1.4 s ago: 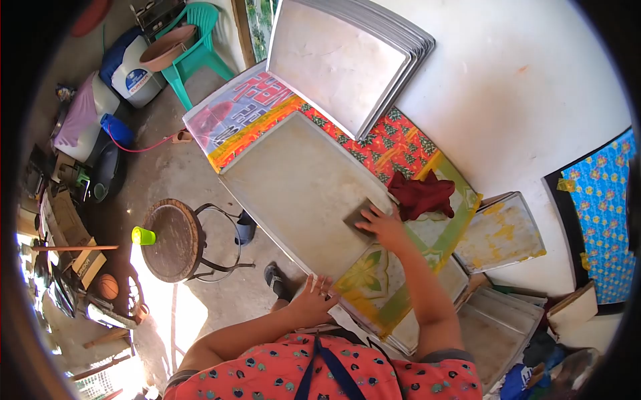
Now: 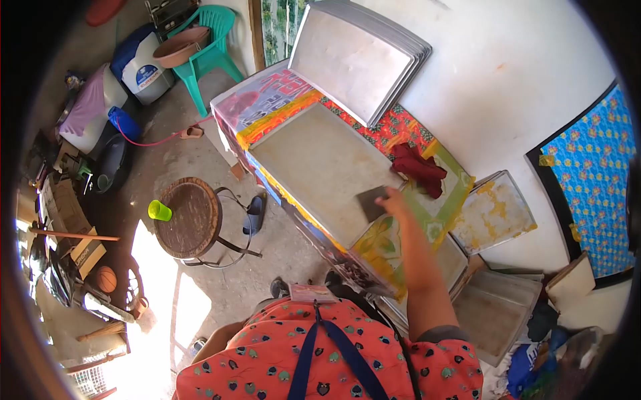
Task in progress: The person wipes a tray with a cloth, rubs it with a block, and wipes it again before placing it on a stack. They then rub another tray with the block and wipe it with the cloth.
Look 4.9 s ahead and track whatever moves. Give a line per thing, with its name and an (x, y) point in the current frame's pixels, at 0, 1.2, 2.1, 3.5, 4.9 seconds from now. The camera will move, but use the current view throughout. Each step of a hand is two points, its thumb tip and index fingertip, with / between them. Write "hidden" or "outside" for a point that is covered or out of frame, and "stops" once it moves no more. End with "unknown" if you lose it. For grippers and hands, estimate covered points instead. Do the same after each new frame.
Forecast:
dark rectangular sanding block: (374, 203) (341, 198) (288, 169) (333, 158) (299, 134)
left hand: (265, 329)/(265, 321) (232, 243)/(249, 236) (268, 210)/(271, 185) (273, 200)/(277, 180) (270, 198)/(277, 178)
right hand: (375, 200)/(383, 188) (342, 192)/(346, 181) (294, 175)/(279, 170) (343, 166)/(326, 160) (294, 142)/(291, 134)

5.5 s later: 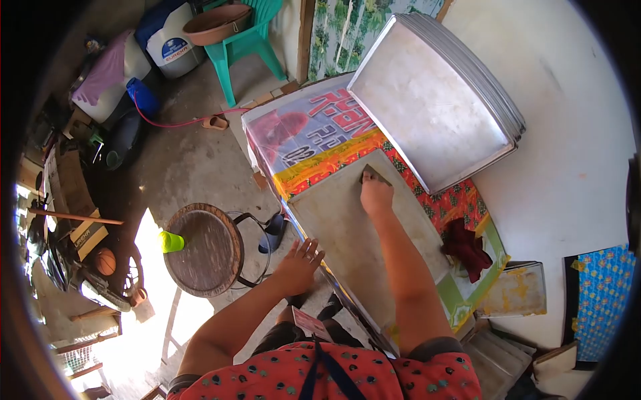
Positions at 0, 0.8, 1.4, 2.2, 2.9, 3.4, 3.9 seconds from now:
dark rectangular sanding block: (376, 179) (362, 187) (383, 168) (390, 203) (425, 240) (372, 258) (392, 218)
right hand: (365, 182)/(367, 179) (355, 186)/(364, 180) (368, 169)/(372, 169) (376, 206)/(385, 197) (407, 243)/(416, 233) (374, 256)/(383, 245) (378, 221)/(389, 210)

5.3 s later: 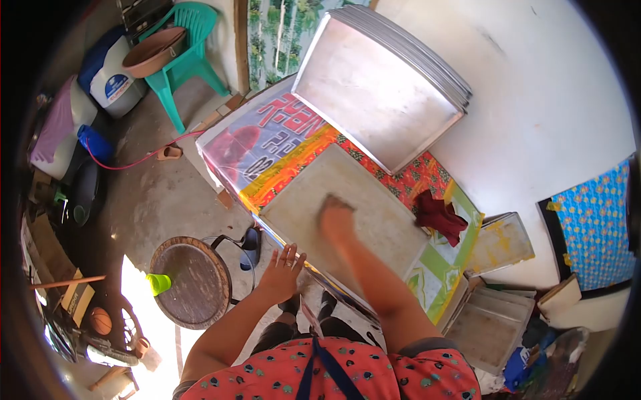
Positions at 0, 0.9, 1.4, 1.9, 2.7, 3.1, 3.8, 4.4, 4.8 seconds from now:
dark rectangular sanding block: (337, 208) (404, 257) (394, 251) (398, 255) (363, 284) (361, 272) (366, 281) (391, 283) (407, 284)
left hand: (293, 281)/(301, 255) (361, 300)/(355, 268) (361, 300)/(354, 269) (361, 297)/(355, 267) (351, 301)/(338, 262) (343, 307)/(336, 266) (341, 307)/(336, 267) (472, 363)/(490, 335) (406, 321)/(407, 293)
right hand: (329, 211)/(334, 199) (396, 262)/(399, 250) (390, 251)/(391, 245) (394, 252)/(397, 242) (366, 277)/(368, 260) (357, 274)/(361, 259) (362, 288)/(360, 277) (429, 300)/(423, 284) (414, 292)/(402, 285)

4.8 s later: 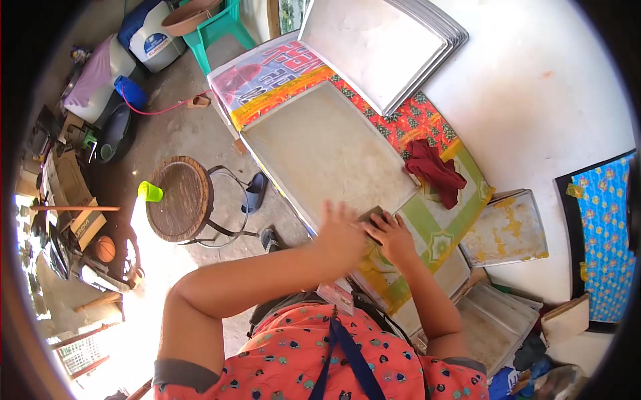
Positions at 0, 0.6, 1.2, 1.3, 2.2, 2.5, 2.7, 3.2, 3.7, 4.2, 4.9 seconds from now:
dark rectangular sanding block: (373, 223) (343, 209) (342, 230) (356, 244) (418, 254) (400, 250) (352, 256) (367, 250) (362, 227) (392, 226) (398, 214)
left hand: (353, 260)/(362, 224) (290, 233)/(299, 201) (266, 203)/(268, 175) (274, 212)/(277, 184) (319, 260)/(324, 249) (316, 271)/(325, 245) (306, 260)/(322, 224) (301, 258)/(322, 223) (301, 261)/(321, 225) (334, 265)/(350, 233) (332, 264)/(350, 232)
right hand: (380, 236)/(365, 223) (350, 218)/(333, 207) (349, 242)/(331, 229) (364, 259)/(346, 246) (424, 259)/(422, 248) (393, 260)/(400, 244) (355, 270)/(344, 254) (367, 259)/(358, 246) (363, 243)/(354, 227) (397, 237)/(386, 225) (406, 226)/(393, 214)

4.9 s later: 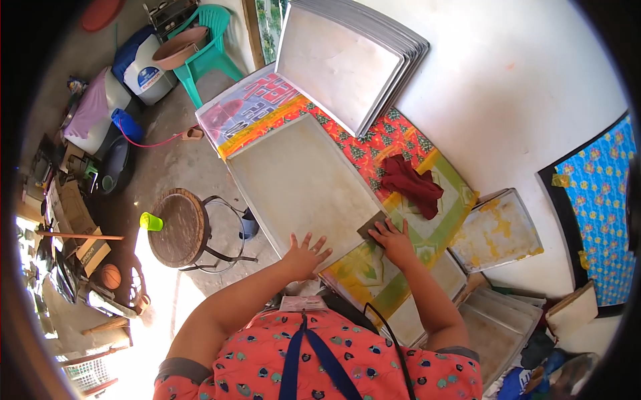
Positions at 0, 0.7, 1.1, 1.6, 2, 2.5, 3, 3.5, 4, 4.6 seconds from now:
dark rectangular sanding block: (376, 229) (339, 176) (335, 173) (349, 202) (355, 210) (338, 215) (326, 229) (388, 250) (396, 265) (396, 265)
left hand: (315, 281)/(330, 250) (315, 279)/(330, 249) (315, 279)/(331, 249) (316, 259)/(322, 236) (291, 237)/(295, 226) (283, 238)/(286, 229) (300, 227)/(308, 221) (269, 230)/(282, 210) (296, 218)/(312, 207) (258, 213)/(249, 197)
right hand: (384, 240)/(370, 230) (349, 187)/(334, 177) (342, 182)/(328, 172) (362, 215)/(346, 198) (354, 209)/(361, 203) (336, 220)/(345, 215) (329, 252)/(310, 238) (388, 267)/(382, 249) (296, 238)/(307, 203) (385, 190)/(399, 165)

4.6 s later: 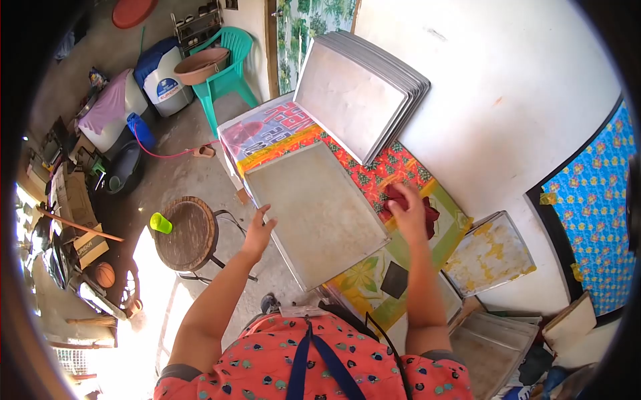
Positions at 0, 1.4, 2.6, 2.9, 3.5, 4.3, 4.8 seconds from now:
dark red cloth: (413, 209) (272, 274) (299, 217) (286, 224) (353, 238) (338, 202) (295, 183)
left hand: (274, 221)/(267, 207) (274, 234)/(291, 220) (270, 247)/(280, 219) (276, 236)/(270, 187) (352, 246)/(368, 225) (348, 187)/(349, 170) (302, 165)/(299, 151)
right hand: (389, 205)/(401, 185) (252, 289)/(264, 288) (287, 203)/(296, 194) (282, 201)/(276, 201) (348, 242)/(367, 229) (357, 229)/(373, 217) (356, 228)/(373, 216)

